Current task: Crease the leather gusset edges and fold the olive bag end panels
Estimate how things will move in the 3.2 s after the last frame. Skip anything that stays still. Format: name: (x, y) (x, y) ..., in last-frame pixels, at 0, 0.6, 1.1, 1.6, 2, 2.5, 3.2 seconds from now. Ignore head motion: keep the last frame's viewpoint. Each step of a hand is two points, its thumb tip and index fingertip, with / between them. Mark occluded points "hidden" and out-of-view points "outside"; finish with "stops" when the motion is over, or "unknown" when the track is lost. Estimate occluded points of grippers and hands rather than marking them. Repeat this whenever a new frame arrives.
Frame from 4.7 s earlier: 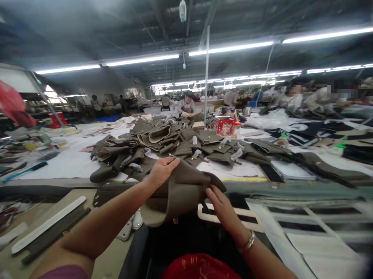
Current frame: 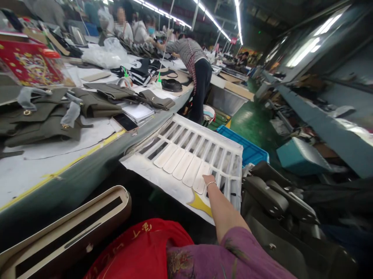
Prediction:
olive leather bag body: (65, 240) (65, 240) (65, 240) (68, 234) (89, 227) (103, 218) (110, 218)
olive gusset panel with white lining: hidden hidden (218, 167) (94, 202) outside (36, 227) (58, 236)

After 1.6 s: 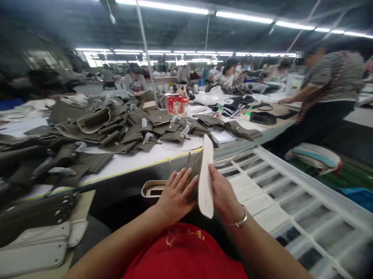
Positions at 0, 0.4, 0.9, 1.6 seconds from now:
olive leather bag body: (166, 194) (175, 198) (177, 201) (179, 205)
olive gusset panel with white lining: (206, 177) (167, 164) (172, 177) (172, 189)
left hand: (189, 201)/(192, 179) (155, 180)/(162, 167) (154, 186)/(159, 179) (150, 190)/(148, 179)
right hand: (213, 163)/(202, 167) (184, 184)/(182, 153) (190, 188)/(185, 166) (187, 195)/(175, 182)

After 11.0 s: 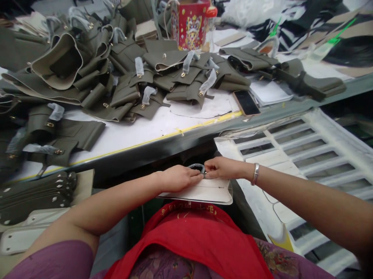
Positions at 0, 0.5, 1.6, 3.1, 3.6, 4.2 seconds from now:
olive leather bag body: (195, 192) (189, 188) (186, 192) (189, 183) stops
olive gusset panel with white lining: (195, 190) (190, 187) (186, 190) (189, 182) stops
left hand: (194, 182)/(202, 180) (165, 179)/(173, 177) (199, 206)/(199, 203) (199, 191)/(196, 191) (185, 192)/(183, 191) (169, 188)/(168, 190)
right hand: (206, 177)/(213, 175) (182, 175)/(189, 172) (219, 212)/(216, 207) (203, 192)/(197, 202) (194, 191)/(188, 199) (174, 189)/(168, 199)

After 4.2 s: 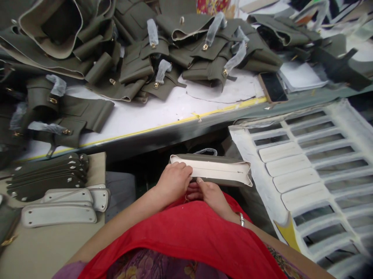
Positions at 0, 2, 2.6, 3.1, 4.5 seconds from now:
olive leather bag body: (210, 172) (214, 185) (218, 183) (216, 179) (222, 183)
olive gusset panel with white lining: (210, 170) (215, 179) (219, 179) (216, 175) (222, 180)
yellow forked creasing tool: (290, 235) (313, 244) (271, 188) (265, 175) (268, 179)
left hand: (191, 176)/(189, 177) (251, 199)/(245, 173) (273, 164)/(257, 176) (260, 148)/(251, 160) (251, 169)/(242, 173)
right hand: (195, 177)/(189, 187) (302, 240)/(298, 233) (274, 173)/(268, 182) (260, 158)/(258, 170) (243, 162)/(244, 166)

